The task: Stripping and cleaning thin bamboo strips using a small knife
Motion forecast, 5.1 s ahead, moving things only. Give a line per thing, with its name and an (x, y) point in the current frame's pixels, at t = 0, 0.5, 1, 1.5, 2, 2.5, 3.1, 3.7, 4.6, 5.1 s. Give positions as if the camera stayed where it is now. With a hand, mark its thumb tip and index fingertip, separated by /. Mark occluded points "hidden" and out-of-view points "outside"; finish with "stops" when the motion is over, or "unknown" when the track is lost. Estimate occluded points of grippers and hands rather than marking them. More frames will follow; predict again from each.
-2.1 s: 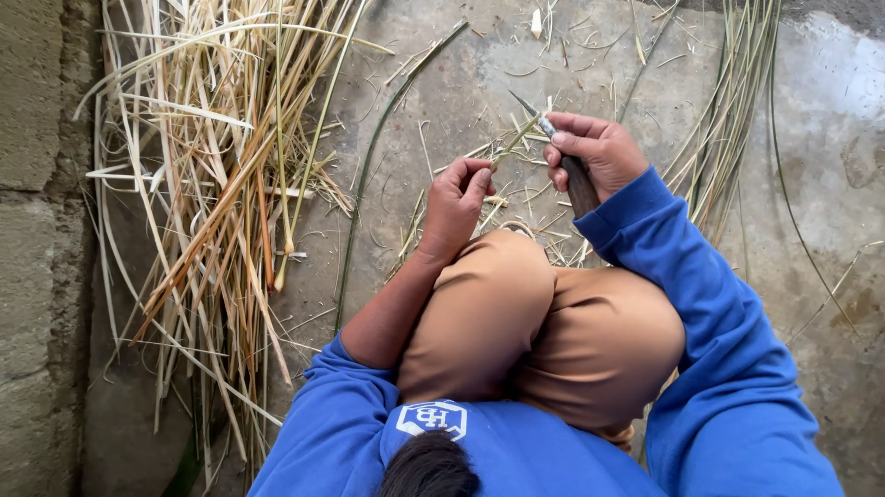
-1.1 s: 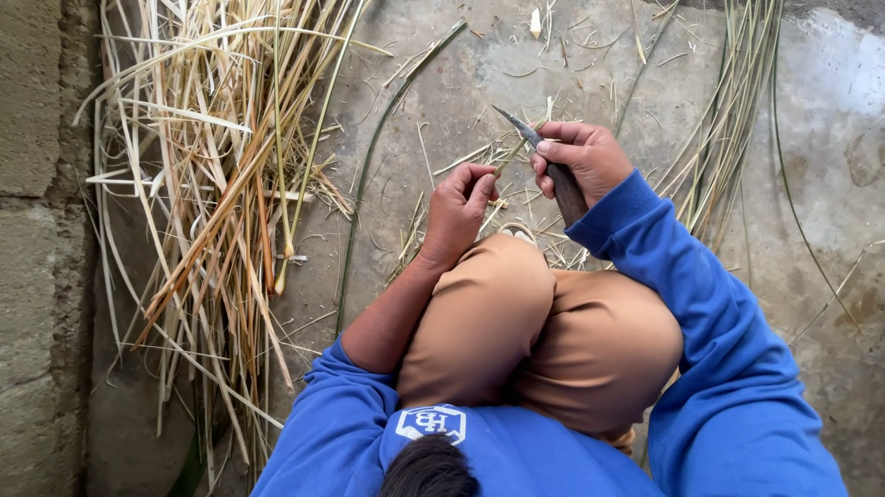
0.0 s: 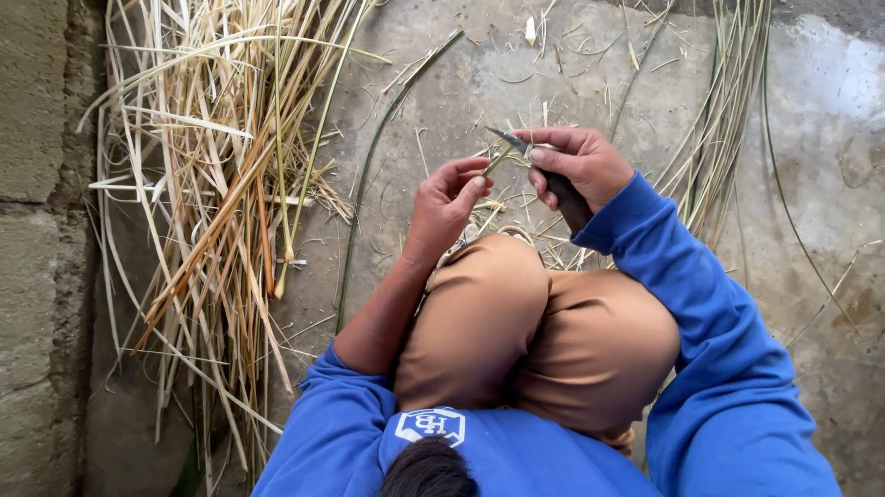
small dark-handled knife: (545, 166) (535, 173) (537, 180) (579, 150) (535, 178) (537, 179) (600, 151) (534, 173) (558, 201) (567, 168)
long green bamboo strip: (488, 168) (498, 159) (499, 168) (489, 159) (497, 166) (499, 165) (482, 157) (497, 159) (446, 178) (444, 170)
left hand: (481, 179)/(486, 162) (498, 154)/(504, 158) (497, 170)/(502, 168) (483, 164)/(493, 166) (493, 160)/(496, 162) (495, 163)/(496, 165) (474, 160)/(478, 159) (492, 153)/(495, 161) (439, 184)/(448, 174) (446, 182)/(430, 147)
right hand: (536, 155)/(524, 133) (528, 171)/(512, 138) (533, 177)/(517, 151) (571, 137)/(556, 94) (528, 170)/(512, 133) (532, 171)/(521, 125) (593, 132)/(589, 104) (531, 167)/(514, 141) (556, 214)/(558, 162) (546, 183)/(551, 183)

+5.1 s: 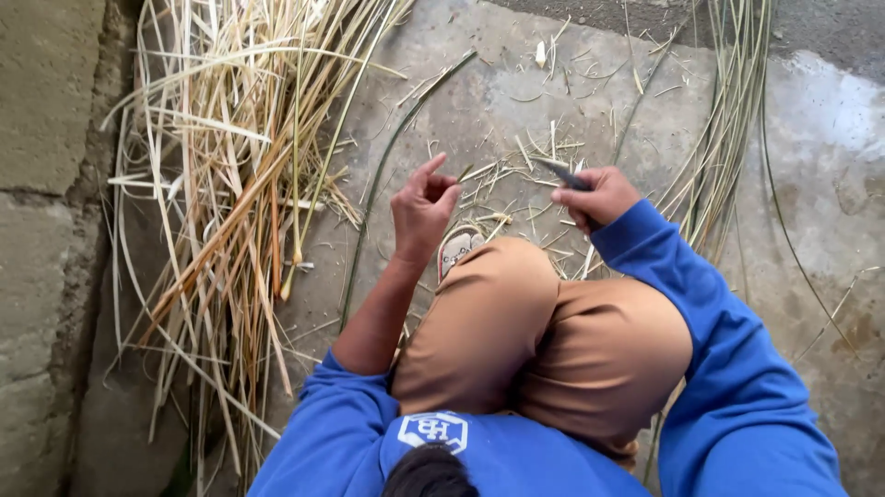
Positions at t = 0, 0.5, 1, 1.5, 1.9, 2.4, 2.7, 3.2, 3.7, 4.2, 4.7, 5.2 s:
small dark-handled knife: (577, 184) (536, 155) (549, 197) (548, 193) (520, 166) (534, 166) (537, 169) (541, 175) (545, 184) stops
long green bamboo strip: (458, 179) (502, 169) (412, 217) (439, 174) (503, 174) (499, 189) (499, 193) (501, 195) (504, 203) stops
left hand: (459, 191)/(445, 156) (501, 179)/(490, 153) (407, 228)/(413, 215) (442, 163)/(439, 148) (504, 190)/(497, 167) (509, 194)/(515, 176) (512, 197)/(520, 176) (509, 199)/(521, 180) (511, 202)/(524, 189) (509, 203)/(523, 193) stops
right hand: (555, 197)/(561, 197) (509, 167)/(517, 166) (523, 202)/(519, 181) (535, 168)/(536, 181) (518, 168)/(521, 184) (519, 174)/(535, 190) (515, 177)/(540, 180) (521, 188)/(536, 177) (520, 195)/(531, 183) (519, 194)/(542, 188) (521, 198)/(552, 188) (517, 195)/(550, 184)

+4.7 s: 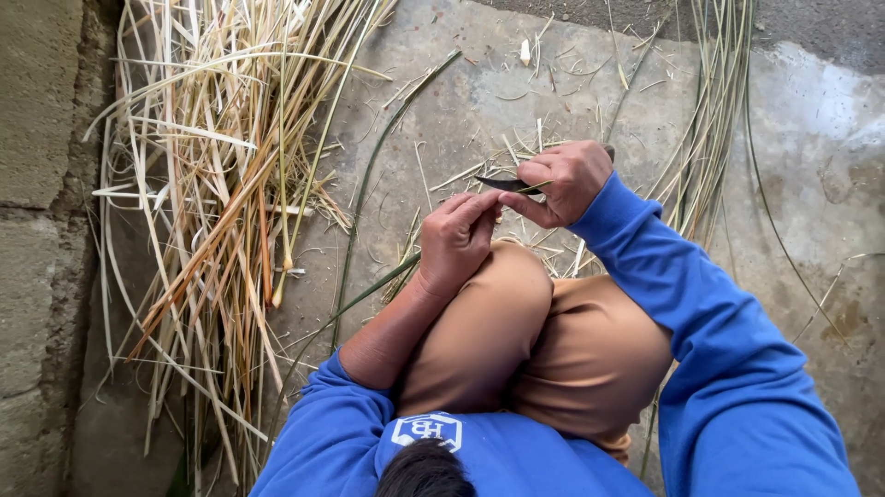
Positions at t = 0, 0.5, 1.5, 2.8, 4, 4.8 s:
small dark-handled knife: (531, 185) (531, 182) (526, 242) stops
long green bamboo strip: (489, 206) (486, 202) (446, 193) (464, 172) (476, 161) (475, 155)
left hand: (495, 206)/(507, 195) (495, 202)/(506, 195) (457, 168)/(455, 136) (470, 141)/(479, 102) (446, 68)/(466, 124) (430, 70)/(450, 111)
right hand: (506, 194)/(537, 184) (503, 192)/(536, 180) (529, 179)/(524, 166) (499, 136)/(505, 119) (502, 113)/(505, 110) (482, 152)/(487, 134)

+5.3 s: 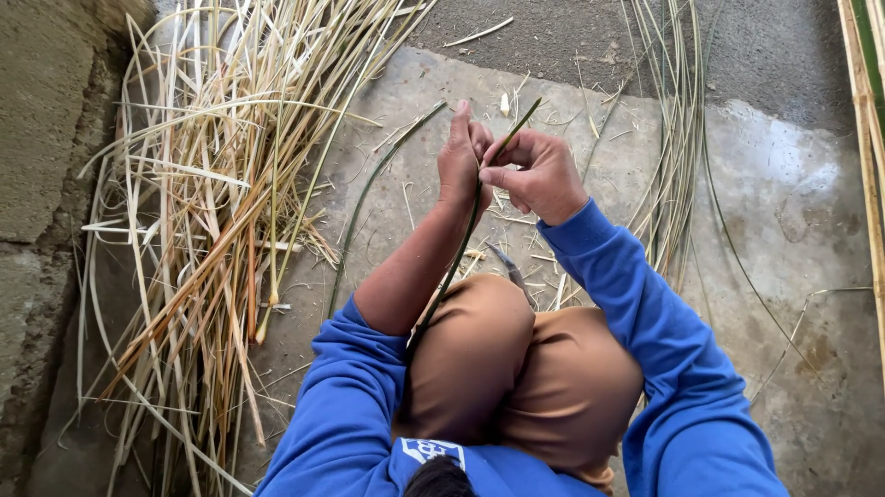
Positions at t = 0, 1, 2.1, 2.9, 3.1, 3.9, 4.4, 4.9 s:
long green bamboo strip: (480, 185) (483, 168) (481, 162) (478, 162) (479, 163) (472, 181) stops
left hand: (455, 105)/(469, 152) (476, 91)/(485, 126) (474, 85)/(480, 113) (490, 91)/(496, 120) (469, 92)/(480, 112) (482, 85)/(492, 129) (468, 88)/(473, 117) (482, 90)/(500, 137)

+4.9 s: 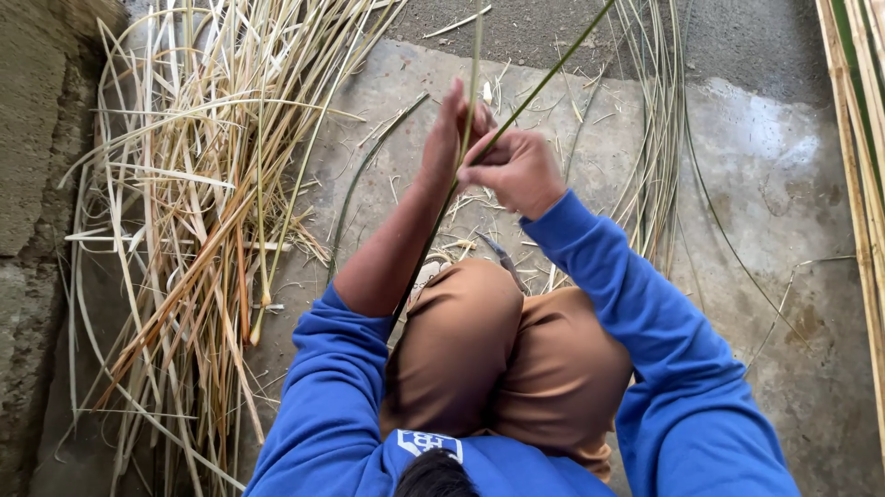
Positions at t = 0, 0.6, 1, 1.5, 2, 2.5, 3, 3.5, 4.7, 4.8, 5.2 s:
long green bamboo strip: (456, 177) (457, 169) (450, 182) (464, 166) (461, 167) (466, 160) (461, 175) (465, 172) (460, 170) (460, 165) (451, 188)
left hand: (457, 86)/(479, 131) (444, 81)/(449, 110) (420, 80)/(433, 106) (458, 97)/(472, 137) (435, 75)/(448, 117) (466, 93)/(471, 136) (435, 76)/(446, 107) (465, 114)/(481, 144) (452, 104)/(457, 141) (445, 100)/(453, 134) (421, 94)/(434, 125)
right hand: (464, 181)/(467, 164) (469, 167)/(473, 158) (455, 187)/(461, 177) (472, 157)/(482, 146) (469, 164)/(475, 152) (477, 156)/(483, 145) (467, 177)/(470, 160) (473, 168)/(477, 154) (468, 159)/(470, 149) (466, 156)/(471, 145) (451, 190)/(461, 173)

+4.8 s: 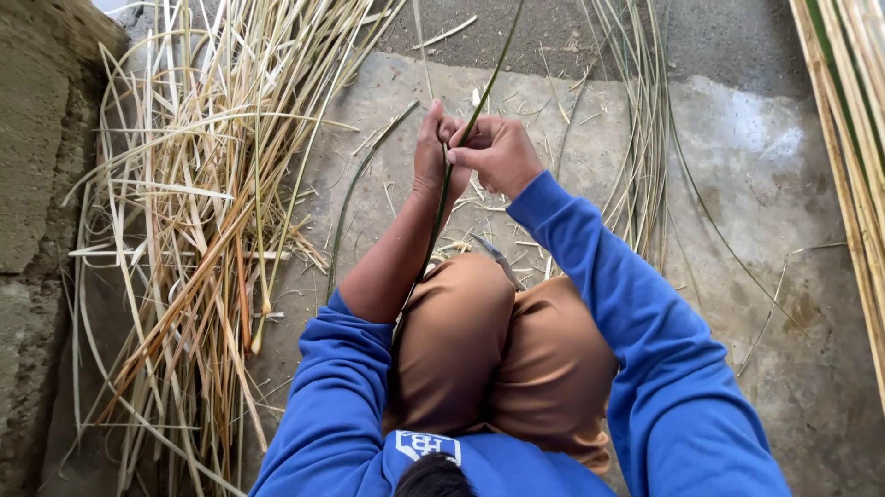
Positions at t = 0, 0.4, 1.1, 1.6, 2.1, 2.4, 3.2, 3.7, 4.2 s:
long green bamboo strip: (448, 166) (440, 189) (449, 172) (432, 203) (439, 170) (425, 177) (438, 159) (425, 193) (418, 189)
left hand: (431, 102)/(440, 136) (408, 97)/(422, 127) (428, 103)/(442, 140) (411, 89)/(433, 122) (431, 113)/(447, 135) (409, 99)/(425, 118) (430, 108)/(468, 120) (407, 97)/(423, 118) (389, 90)/(402, 105)
right hand: (454, 157)/(458, 145) (440, 191)/(449, 174) (452, 164)/(461, 149) (439, 206)/(440, 199) (449, 166)/(448, 152) (450, 161)/(448, 154) (454, 135)/(455, 122) (478, 120)/(476, 118) (478, 142)/(479, 141)

